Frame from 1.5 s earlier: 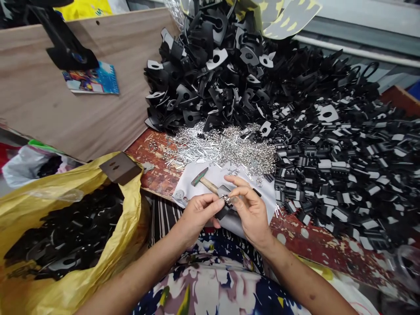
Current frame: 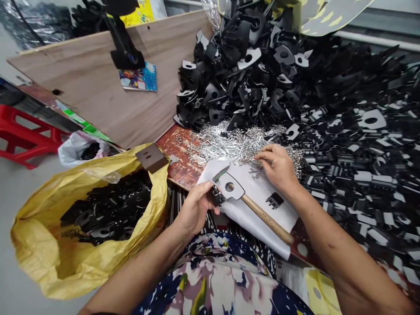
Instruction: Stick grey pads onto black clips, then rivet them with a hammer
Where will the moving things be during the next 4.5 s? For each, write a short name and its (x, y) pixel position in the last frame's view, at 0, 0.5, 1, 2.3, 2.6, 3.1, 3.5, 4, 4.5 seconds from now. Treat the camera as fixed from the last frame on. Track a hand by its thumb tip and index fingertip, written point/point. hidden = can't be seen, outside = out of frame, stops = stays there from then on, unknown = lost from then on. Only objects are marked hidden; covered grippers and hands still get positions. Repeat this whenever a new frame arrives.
wooden-handled hammer: (251, 204) (251, 204) (251, 204) (249, 195) (249, 199) (239, 197) (252, 210) stops
black plastic clip plate with round hole: (227, 189) (233, 189) (231, 187) (213, 201) (211, 199) hidden hidden hidden hidden
black plastic clip plate with round hole: (293, 132) (293, 132) (293, 132) (293, 132) (293, 132) (293, 132) (294, 133) (290, 153) (239, 199)
left hand: (215, 183)/(221, 195) (229, 187)/(229, 195) (227, 189)/(227, 196) (208, 193)/(214, 201) (204, 192)/(210, 201) unknown
right hand: (262, 159)/(254, 161) (240, 198)/(234, 202) (232, 203)/(229, 214) (263, 215)/(255, 194) (263, 217)/(254, 201) (248, 210)/(243, 199) (297, 136)/(288, 129) (301, 156)/(300, 158) (293, 214)/(274, 207)

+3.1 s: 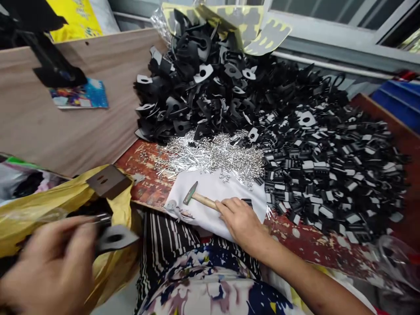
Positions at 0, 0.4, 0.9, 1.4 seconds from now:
wooden-handled hammer: (211, 204) (225, 215) stops
black plastic clip plate with round hole: (253, 135) (253, 135) (250, 154) (210, 207)
right hand: (221, 216)/(215, 206) (254, 138)/(247, 132) (257, 156)/(256, 158) (260, 209)/(243, 206)

